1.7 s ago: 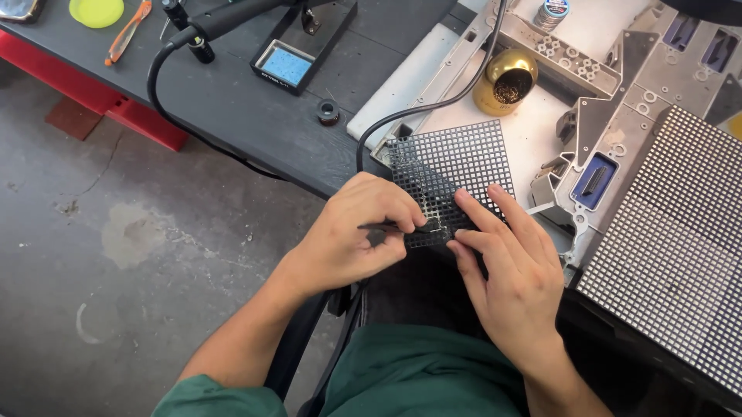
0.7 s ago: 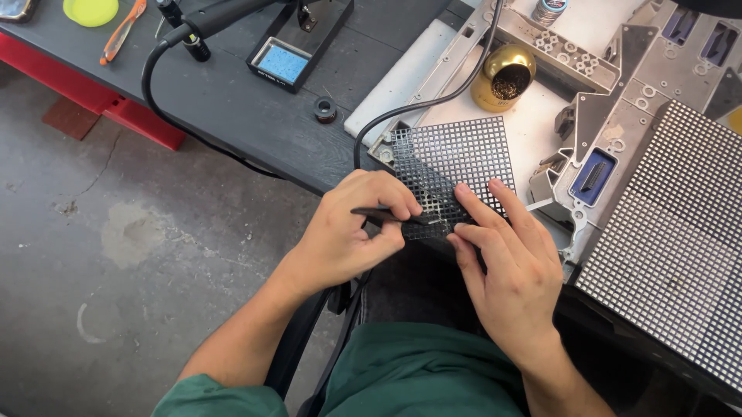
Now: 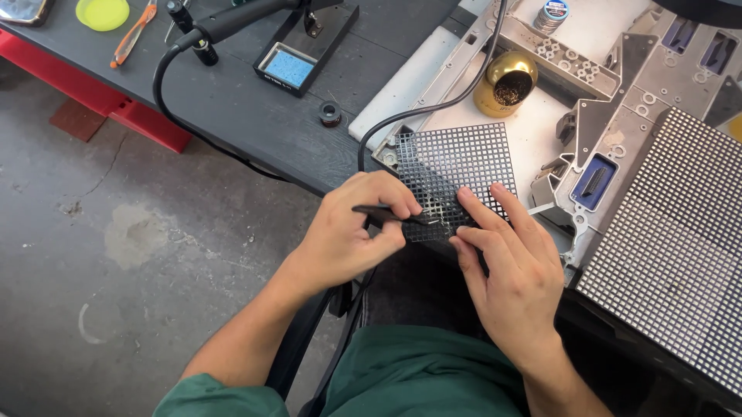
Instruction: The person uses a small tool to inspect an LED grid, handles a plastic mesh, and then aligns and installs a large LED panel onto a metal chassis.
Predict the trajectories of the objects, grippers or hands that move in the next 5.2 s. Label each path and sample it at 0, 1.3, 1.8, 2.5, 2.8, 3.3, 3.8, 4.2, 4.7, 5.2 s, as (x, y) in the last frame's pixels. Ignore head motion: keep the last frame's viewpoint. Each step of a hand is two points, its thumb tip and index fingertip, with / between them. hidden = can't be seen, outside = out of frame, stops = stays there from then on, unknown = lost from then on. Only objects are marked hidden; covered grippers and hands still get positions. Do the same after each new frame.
black plastic mesh: (457, 183) (454, 185) (455, 185) (455, 184) (455, 184) (455, 183) (455, 184) (459, 178) (449, 170) (450, 171)
black tweezers: (391, 213) (403, 228) (400, 223) (398, 221) (406, 229) (405, 226) (406, 229) (403, 223) (396, 212) (374, 206)
left hand: (394, 223)/(401, 220) (405, 232)/(412, 229) (403, 231)/(410, 226) (404, 232)/(411, 226) (408, 234)/(415, 229) (408, 235)/(415, 229) (408, 236)/(416, 230) (410, 231)/(416, 226) (398, 221)/(415, 211) (389, 211)/(410, 213)
right hand: (460, 232)/(466, 241) (460, 234)/(467, 240) (459, 235)/(466, 241) (462, 235)/(467, 242) (465, 234)/(467, 240) (466, 233)/(468, 239) (466, 233)/(469, 239) (465, 229)/(467, 233) (454, 227)/(455, 224) (451, 225)/(453, 222)

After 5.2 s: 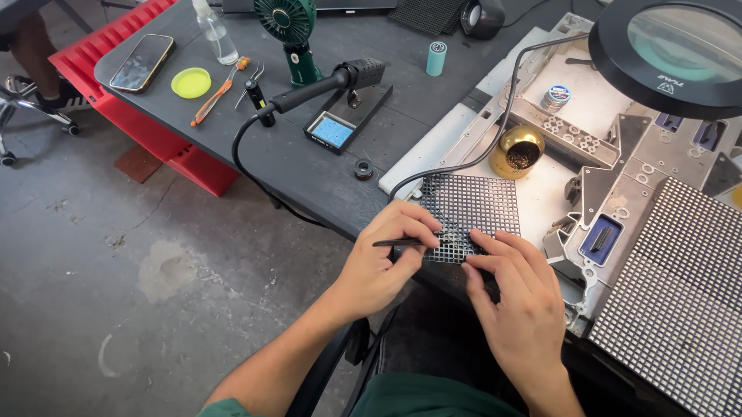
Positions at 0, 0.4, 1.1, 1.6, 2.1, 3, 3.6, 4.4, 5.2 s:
black tweezers: (405, 242) (401, 238) (424, 232) (423, 232) (422, 229) (422, 227) (423, 230) stops
left hand: (417, 248)/(435, 249) (424, 239)/(428, 232) (432, 238)/(439, 231) (433, 237)/(439, 233) (431, 232)/(439, 231) (431, 230)/(439, 231) (433, 235)/(441, 237) stops

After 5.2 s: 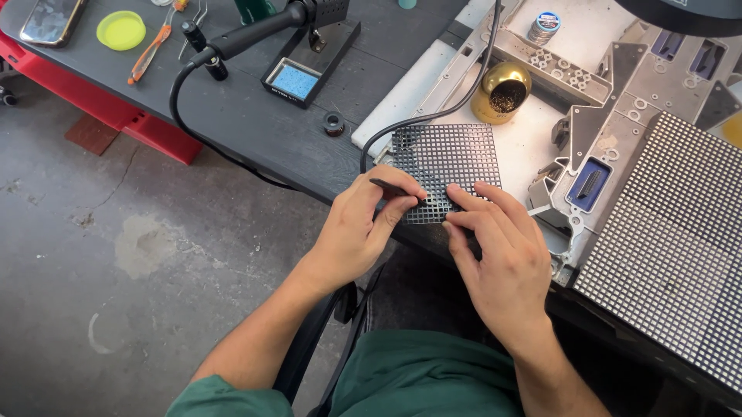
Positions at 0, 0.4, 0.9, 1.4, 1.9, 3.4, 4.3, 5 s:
black tweezers: (399, 191) (394, 192) (380, 181) (378, 177) (392, 197) (394, 224) stops
left hand: (409, 198)/(419, 197) (405, 200)/(415, 197) (391, 187)/(401, 185) (390, 183)/(397, 170) (405, 200)/(410, 189) (411, 222)/(408, 228) stops
right hand: (453, 222)/(453, 223) (452, 225)/(453, 225) (450, 227)/(451, 226) (454, 221)/(448, 211) (435, 223)/(458, 219) (437, 225)/(455, 190) stops

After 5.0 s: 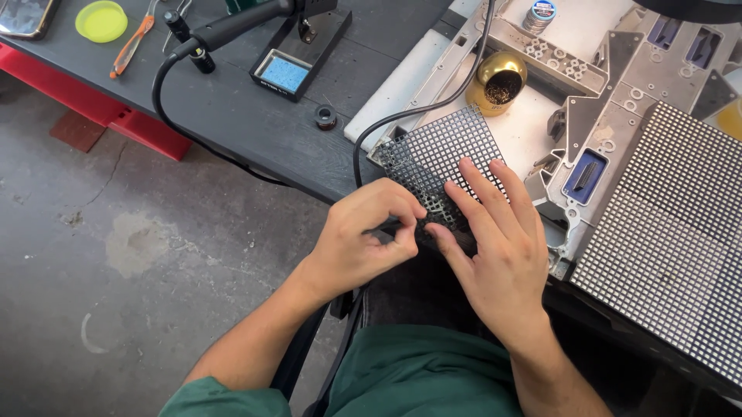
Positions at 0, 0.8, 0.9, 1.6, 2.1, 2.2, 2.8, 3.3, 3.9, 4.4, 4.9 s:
black tweezers: (392, 225) (393, 228) (392, 228) (377, 213) (379, 217) (375, 212) (378, 218) (372, 207) (374, 226) (368, 216) (291, 180)
left hand: (406, 218)/(406, 224) (408, 221)/(408, 226) (407, 221)/(408, 227) (395, 217)/(394, 222) (395, 213)/(394, 217) (391, 206)/(392, 212) (395, 212)/(395, 217) (387, 210)/(388, 213) (390, 220)/(390, 223) (385, 213)/(386, 215) (318, 162)/(314, 152)
right hand: (433, 221)/(449, 185) (433, 222)/(449, 186) (433, 222)/(449, 186) (435, 218)/(453, 183) (436, 218)/(451, 183) (436, 218)/(451, 182) (436, 220)/(451, 185) (434, 225)/(447, 187) (430, 229)/(444, 188) (430, 229)/(443, 190) (416, 237)/(439, 197)

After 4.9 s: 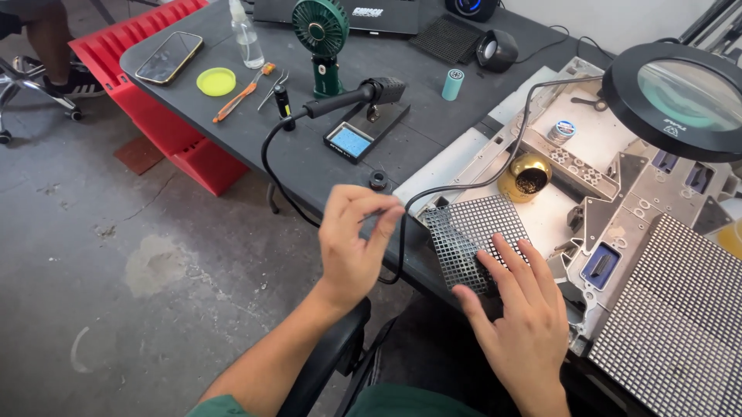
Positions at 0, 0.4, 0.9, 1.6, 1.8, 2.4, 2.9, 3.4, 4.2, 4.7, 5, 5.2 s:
black plastic mesh: (482, 244) (479, 253) (498, 270) (353, 254) (230, 202) (191, 190) (238, 194) (286, 193) outside outside stops
black tweezers: (373, 218) (372, 184) (382, 192) (377, 196) stops
left hand: (396, 208)/(394, 200) (373, 197)/(381, 187) (364, 204)/(377, 190) (288, 257)/(330, 177) (246, 197)/(265, 186) (155, 222)/(162, 197) (200, 211)/(223, 176) (255, 194)/(279, 182) (452, 349)/(484, 313) (383, 289)/(371, 230) (401, 294)/(395, 295) (417, 332)/(449, 274)
right hand: (457, 287)/(481, 255) (483, 292)/(482, 261) (516, 299)/(514, 284) (391, 283)/(382, 257) (263, 265)/(258, 223) (227, 340)/(227, 243) (387, 365)/(383, 327) (436, 300)/(420, 297) outside outside outside outside

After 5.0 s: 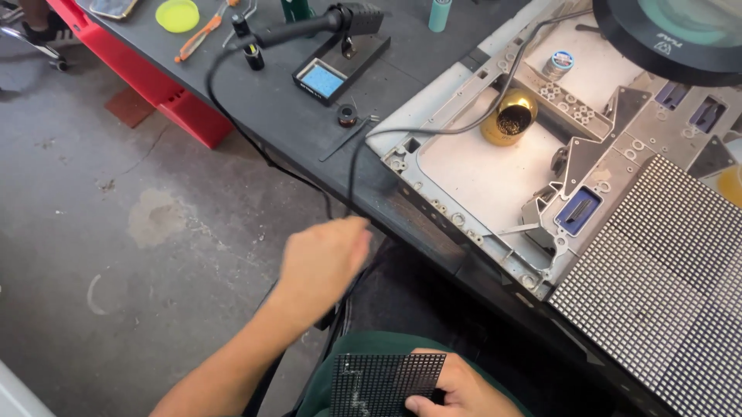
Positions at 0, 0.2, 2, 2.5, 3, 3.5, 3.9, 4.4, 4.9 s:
black plastic mesh: (386, 392) (383, 391) hidden hidden (416, 321) (427, 266) (408, 241) (420, 237) (438, 234)
left hand: (365, 237)/(359, 238) (383, 274)/(416, 217) unknown

